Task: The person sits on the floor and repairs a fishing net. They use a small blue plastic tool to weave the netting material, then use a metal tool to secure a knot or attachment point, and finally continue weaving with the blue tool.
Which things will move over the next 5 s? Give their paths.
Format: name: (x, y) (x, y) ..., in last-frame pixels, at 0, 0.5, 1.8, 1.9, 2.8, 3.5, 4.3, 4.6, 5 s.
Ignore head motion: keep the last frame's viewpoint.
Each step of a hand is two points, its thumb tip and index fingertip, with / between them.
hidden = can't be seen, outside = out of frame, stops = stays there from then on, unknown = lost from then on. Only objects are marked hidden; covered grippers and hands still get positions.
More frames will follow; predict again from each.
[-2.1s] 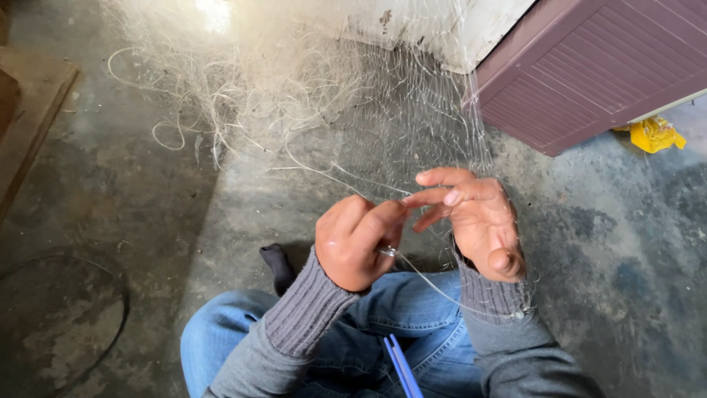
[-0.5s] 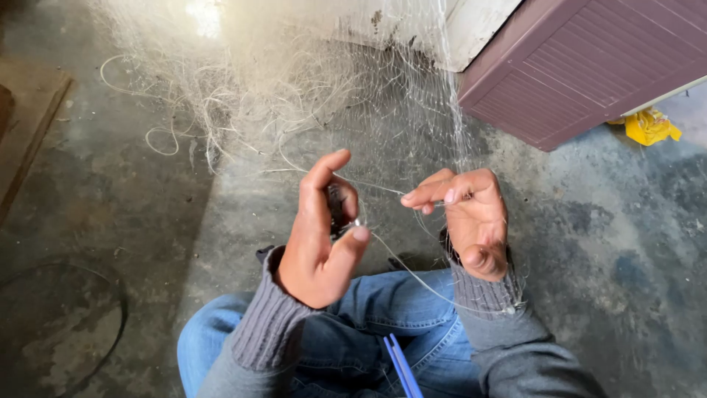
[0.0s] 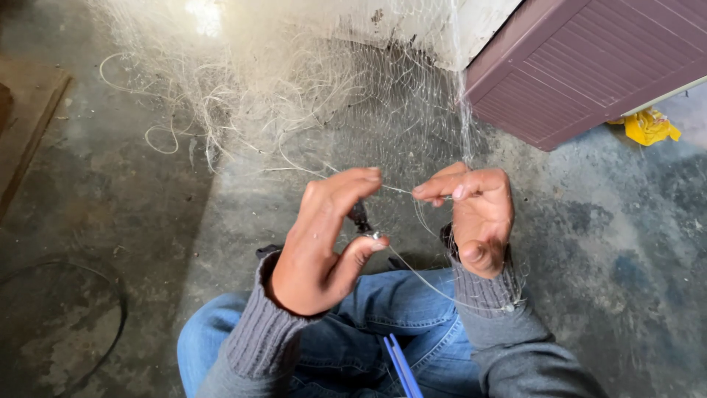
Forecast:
metal nail clipper: (363, 221) (383, 222) (392, 223) (392, 223) (377, 217) (390, 221) (391, 219) (389, 217) (386, 216)
left hand: (383, 239)/(375, 184) (378, 235)/(368, 193) (376, 234)/(386, 198) (375, 233)/(388, 201) (381, 224)/(376, 206) (397, 229)/(382, 191) (401, 226)/(379, 183) (394, 222)/(383, 186) (393, 223)/(388, 197)
right hand: (465, 249)/(461, 199) (454, 250)/(460, 199) (449, 252)/(454, 201) (449, 252)/(453, 201) (446, 259)/(448, 205) (442, 257)/(446, 202) stops

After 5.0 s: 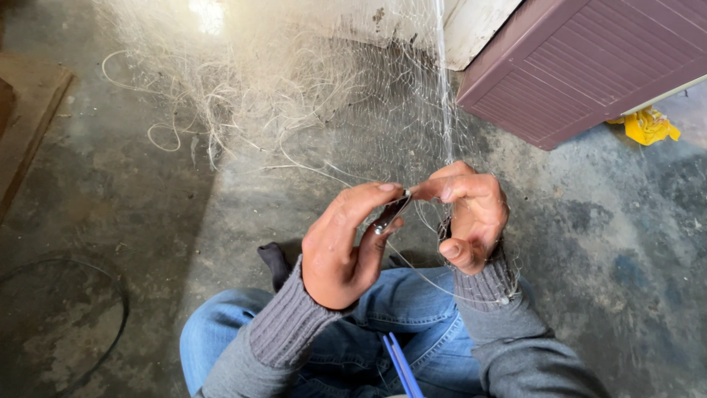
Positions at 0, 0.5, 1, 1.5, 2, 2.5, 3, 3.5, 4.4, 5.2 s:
metal nail clipper: (391, 212) (389, 212) (388, 210) (387, 208) (387, 207) (384, 205) (387, 209) (390, 213) (399, 254) (354, 272)
translucent fishing net: (325, 77) (326, 79) (325, 77) (325, 78) (326, 78) (326, 76) (330, 76) (334, 78) (343, 78) (376, 88)
left hand: (398, 219)/(394, 193) (396, 219)/(389, 192) (392, 220)/(381, 168) (393, 214)/(374, 156) (391, 214)/(374, 159) (390, 212)/(380, 173) (394, 215)/(388, 189) (397, 215)/(393, 198) (409, 274)/(418, 236) (376, 265)/(375, 250)
right hand: (444, 252)/(447, 202) (444, 251)/(447, 201) (453, 247)/(453, 198) (445, 250)/(447, 199) (441, 251)/(442, 199) (437, 251)/(438, 199) (437, 248)/(438, 199) (437, 248)/(438, 199) (526, 223)/(491, 174) (609, 179)/(529, 165)

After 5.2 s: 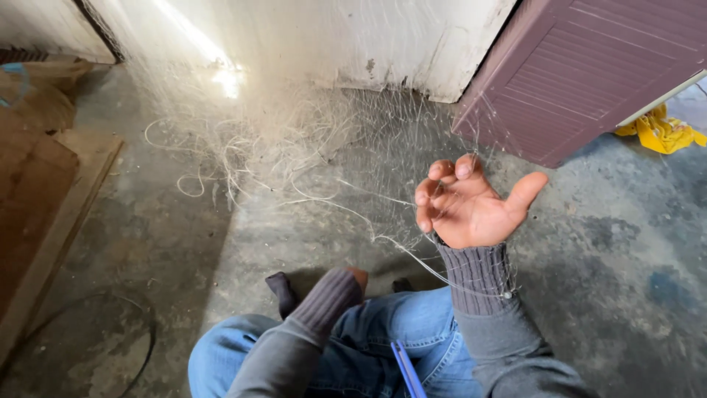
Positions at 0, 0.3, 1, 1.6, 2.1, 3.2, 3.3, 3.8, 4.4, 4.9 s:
blue plastic netting needle: (408, 370) (408, 370) (408, 370) (408, 370) (408, 370) hidden hidden (341, 148) (322, 166) (282, 181)
translucent fishing net: (326, 124) (311, 117) (282, 114) (286, 114) (284, 115) (290, 112) (297, 114) (304, 117) (289, 125) (290, 127)
left hand: (376, 289)/(377, 275) (339, 191)/(356, 187) (321, 194)/(327, 187) (326, 194)/(331, 184) (327, 190)/(328, 187) (346, 344)/(383, 327) (378, 337)/(399, 318) (344, 161)/(356, 161) (345, 179)/(336, 149) (318, 195)/(316, 192)
right hand: (544, 182)/(463, 176) (517, 168)/(441, 171) (477, 170)/(431, 166) (472, 176)/(418, 175) (445, 157)/(421, 162) (389, 180)/(398, 176) (388, 176)/(403, 178) (371, 173)/(394, 181) (366, 176)/(390, 183) (364, 184)/(392, 186)

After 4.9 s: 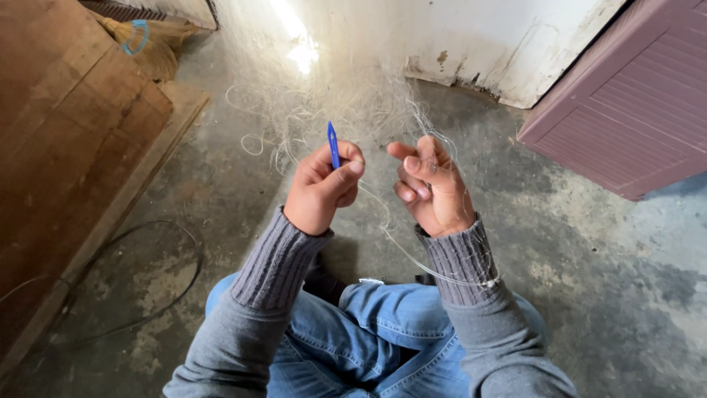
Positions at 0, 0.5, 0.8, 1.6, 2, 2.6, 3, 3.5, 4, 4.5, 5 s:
blue plastic netting needle: (334, 149) (327, 148) (333, 145) (370, 137) (387, 148) (274, 218) (483, 328) (375, 143) (372, 151) (371, 152) (325, 178)
translucent fishing net: (348, 95) (355, 93) (359, 93) (366, 92) (363, 95) (366, 96) (357, 96) (352, 93) stops
left hand: (360, 164)/(359, 160) (355, 162)/(354, 162) (360, 159)/(358, 160) (365, 183)/(368, 112) (385, 185)/(382, 115) (301, 167)/(326, 164) (473, 321)/(492, 326) (407, 147)/(405, 144) (399, 150)/(396, 148) (397, 151)/(394, 150) (350, 177)/(351, 180)
right hand: (405, 161)/(433, 169) (401, 159)/(434, 165) (407, 155)/(439, 162) (397, 165)/(428, 175) (397, 155)/(430, 175) (407, 148)/(436, 166) (404, 153)/(427, 164) (406, 151)/(433, 169) (410, 149)/(435, 169) (409, 150)/(433, 168) (414, 146)/(439, 161)

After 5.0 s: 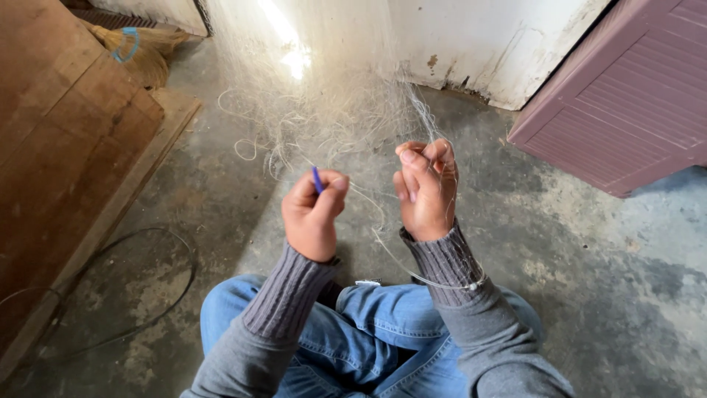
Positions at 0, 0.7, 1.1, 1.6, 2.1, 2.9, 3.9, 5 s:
blue plastic netting needle: (317, 182) (264, 205) (257, 209) (247, 212) (326, 169) (338, 147) (370, 225) (349, 168)
translucent fishing net: (340, 97) (330, 93) (330, 92) (332, 93) (325, 89) (308, 85) (309, 84) (314, 89)
left hand: (342, 180)/(343, 184) (291, 206)/(289, 210) (284, 209)/(281, 212) (275, 211)/(273, 214) (323, 175)/(341, 175) (324, 150)/(327, 146) (349, 229)/(365, 210) (333, 176)/(342, 166)
right hand: (404, 148)/(429, 163) (400, 152)/(423, 164) (400, 152)/(422, 167) (401, 151)/(425, 167) (394, 154)/(425, 170) (386, 167)/(414, 181) (397, 158)/(419, 168) (402, 166)/(430, 172)

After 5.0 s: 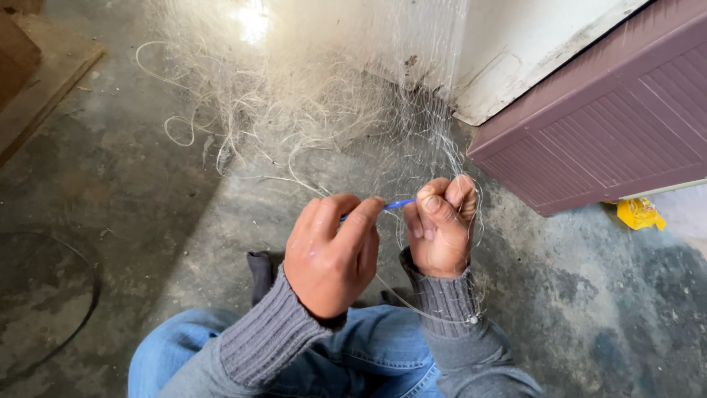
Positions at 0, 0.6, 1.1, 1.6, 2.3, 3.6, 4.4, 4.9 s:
blue plastic netting needle: (389, 207) (393, 201) (366, 205) (340, 307) (377, 276) (360, 298) (368, 178) (391, 193)
left hand: (365, 212)/(380, 203) (371, 207)/(389, 200) (381, 211)/(395, 188) (348, 298)/(387, 284) (368, 285)/(387, 285) (352, 312)/(381, 310) (351, 180)/(362, 167) (376, 195)/(382, 185)
right hand: (427, 198)/(455, 207) (417, 198)/(447, 214) (415, 196)/(444, 208) (419, 199)/(441, 208) (421, 200)/(444, 210) (404, 205)/(432, 215) (443, 190)/(433, 185) (439, 198)/(426, 195)

